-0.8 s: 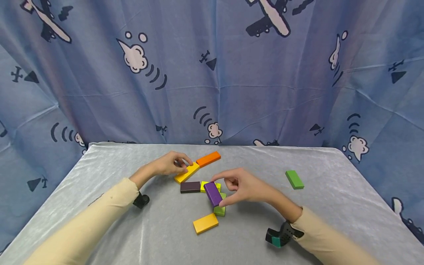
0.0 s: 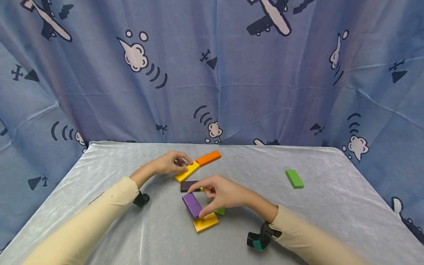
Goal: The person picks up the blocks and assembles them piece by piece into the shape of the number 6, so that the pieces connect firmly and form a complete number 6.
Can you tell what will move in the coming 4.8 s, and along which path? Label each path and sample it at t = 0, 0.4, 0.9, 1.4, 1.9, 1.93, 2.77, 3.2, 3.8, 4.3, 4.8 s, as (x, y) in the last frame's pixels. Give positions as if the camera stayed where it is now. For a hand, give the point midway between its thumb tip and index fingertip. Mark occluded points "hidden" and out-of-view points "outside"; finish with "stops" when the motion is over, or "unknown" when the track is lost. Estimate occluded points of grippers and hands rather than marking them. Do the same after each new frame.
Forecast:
purple block: (192, 205) (186, 212) (181, 215) stops
right hand: (200, 204) (193, 211) (188, 215) (188, 216) (189, 215) (189, 215) (189, 215) (189, 215) (189, 214) (190, 210) (218, 189)

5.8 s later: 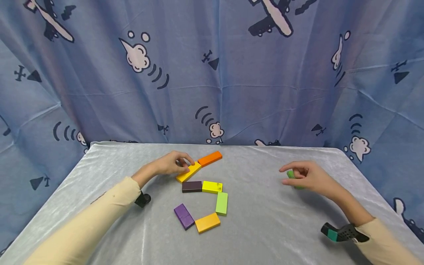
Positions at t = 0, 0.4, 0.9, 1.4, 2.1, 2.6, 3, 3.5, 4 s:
green block: (295, 178) (295, 178) (295, 178) (295, 178) (295, 178) (278, 171) (262, 172) (251, 175) (241, 180)
right hand: (289, 176) (302, 174) (307, 175) (307, 178) (303, 178) (286, 171) (270, 172) (258, 176) (248, 181)

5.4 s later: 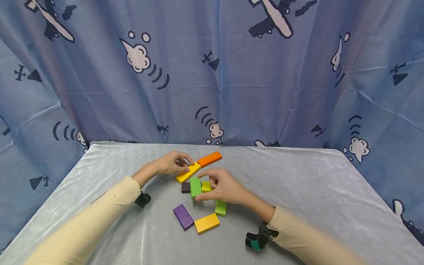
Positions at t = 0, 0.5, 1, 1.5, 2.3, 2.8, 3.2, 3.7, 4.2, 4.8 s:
green block: (195, 188) (182, 193) (177, 194) stops
right hand: (203, 188) (189, 193) (183, 193) (182, 194) (182, 194) (181, 194) stops

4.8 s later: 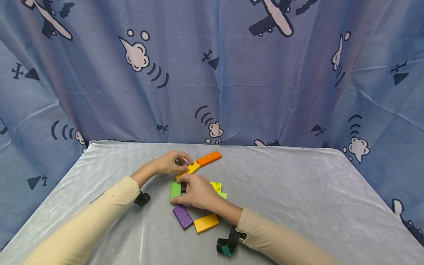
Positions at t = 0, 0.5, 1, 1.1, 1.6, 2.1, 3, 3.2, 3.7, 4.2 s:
right hand: (181, 190) (181, 190) (184, 193) (185, 195) (190, 208) (188, 215) stops

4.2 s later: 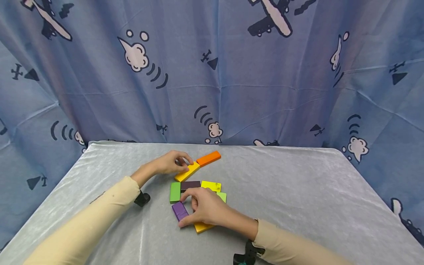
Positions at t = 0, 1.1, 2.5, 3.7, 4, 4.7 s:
right hand: (187, 213) (208, 213) (213, 222) stops

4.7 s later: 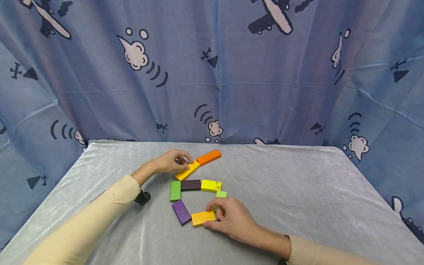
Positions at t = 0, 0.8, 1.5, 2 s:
right hand: (212, 218) (212, 219) (235, 206) (232, 209)

